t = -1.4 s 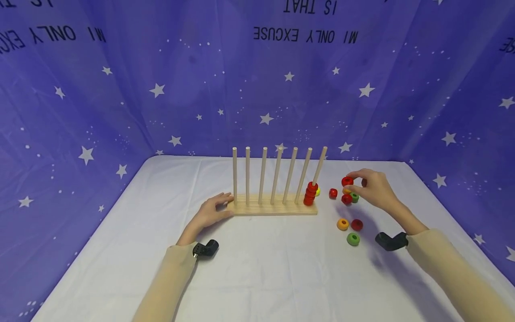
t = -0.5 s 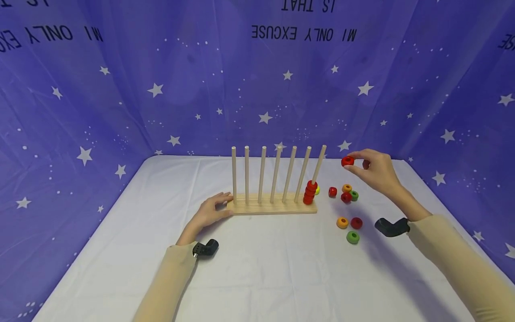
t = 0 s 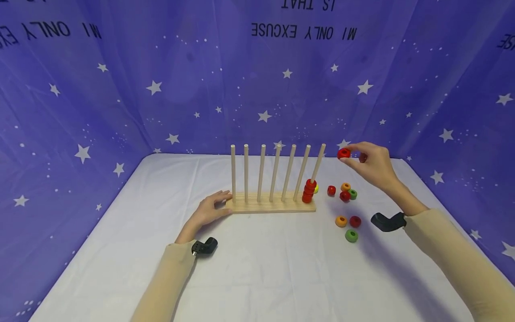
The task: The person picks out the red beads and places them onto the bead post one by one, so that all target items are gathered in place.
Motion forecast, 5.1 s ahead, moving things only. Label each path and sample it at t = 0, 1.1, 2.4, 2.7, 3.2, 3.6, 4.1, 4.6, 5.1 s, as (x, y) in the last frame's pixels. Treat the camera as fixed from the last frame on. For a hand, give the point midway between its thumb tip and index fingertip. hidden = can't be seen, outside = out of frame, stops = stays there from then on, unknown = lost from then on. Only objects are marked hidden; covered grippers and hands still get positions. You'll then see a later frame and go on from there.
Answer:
red wooden bead: (344, 154) (329, 141) (322, 152) (321, 154) (319, 158) (318, 162) (315, 167) (315, 169) (314, 174)
right hand: (343, 155) (328, 142) (321, 153) (320, 155) (319, 159) (317, 162) (315, 168) (315, 170) (314, 175)

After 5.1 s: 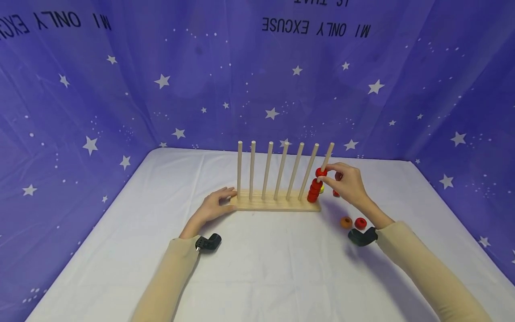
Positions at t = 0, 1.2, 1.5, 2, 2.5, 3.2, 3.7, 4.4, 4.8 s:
right hand: (321, 174) (319, 180) (320, 179) (323, 184) (334, 185) (346, 188) (349, 195) (351, 198) (354, 200)

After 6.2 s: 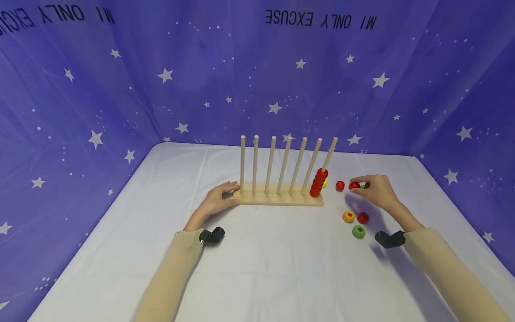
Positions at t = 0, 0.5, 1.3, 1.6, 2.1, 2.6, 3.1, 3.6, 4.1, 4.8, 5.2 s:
red wooden bead: (354, 187) (354, 180) (351, 171) (350, 167) (347, 155) (350, 143) (344, 138) (340, 136) (335, 139) (335, 142) (334, 145)
right hand: (353, 187) (352, 180) (349, 171) (348, 166) (345, 155) (349, 142) (344, 137) (340, 136) (336, 138) (335, 143) (335, 145)

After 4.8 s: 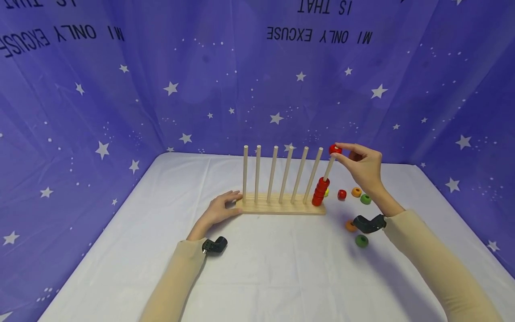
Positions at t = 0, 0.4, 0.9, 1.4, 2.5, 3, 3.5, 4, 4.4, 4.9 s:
red wooden bead: (336, 150) (335, 153) (332, 160) (330, 165) (326, 175) stops
right hand: (336, 151) (336, 153) (333, 160) (330, 165) (327, 174) (326, 177) (333, 181) (340, 190) stops

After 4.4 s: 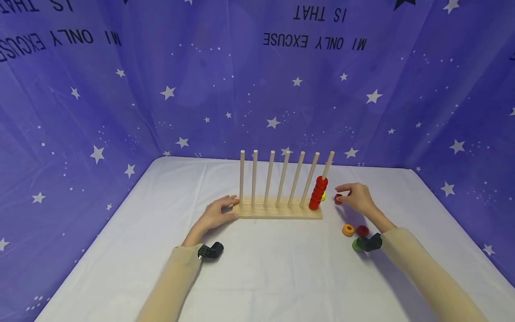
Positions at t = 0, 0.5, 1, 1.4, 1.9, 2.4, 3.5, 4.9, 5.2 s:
red wooden bead: (339, 199) (339, 200) (340, 200) (342, 202) (344, 202) (348, 197) (340, 182) (341, 153) (341, 151)
right hand: (337, 194) (337, 197) (341, 199) (343, 203) (344, 204) (347, 199) (339, 183) (341, 155) (340, 153)

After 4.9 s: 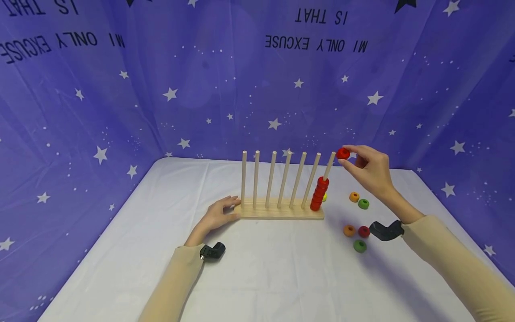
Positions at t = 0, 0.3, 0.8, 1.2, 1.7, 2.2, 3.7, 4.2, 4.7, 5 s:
red wooden bead: (343, 154) (343, 152) (336, 150) (333, 154) (333, 155) (333, 154) (328, 168) (327, 172) (327, 176) (327, 177)
right hand: (342, 156) (342, 154) (335, 152) (332, 155) (332, 156) (331, 155) (328, 170) (327, 174) stops

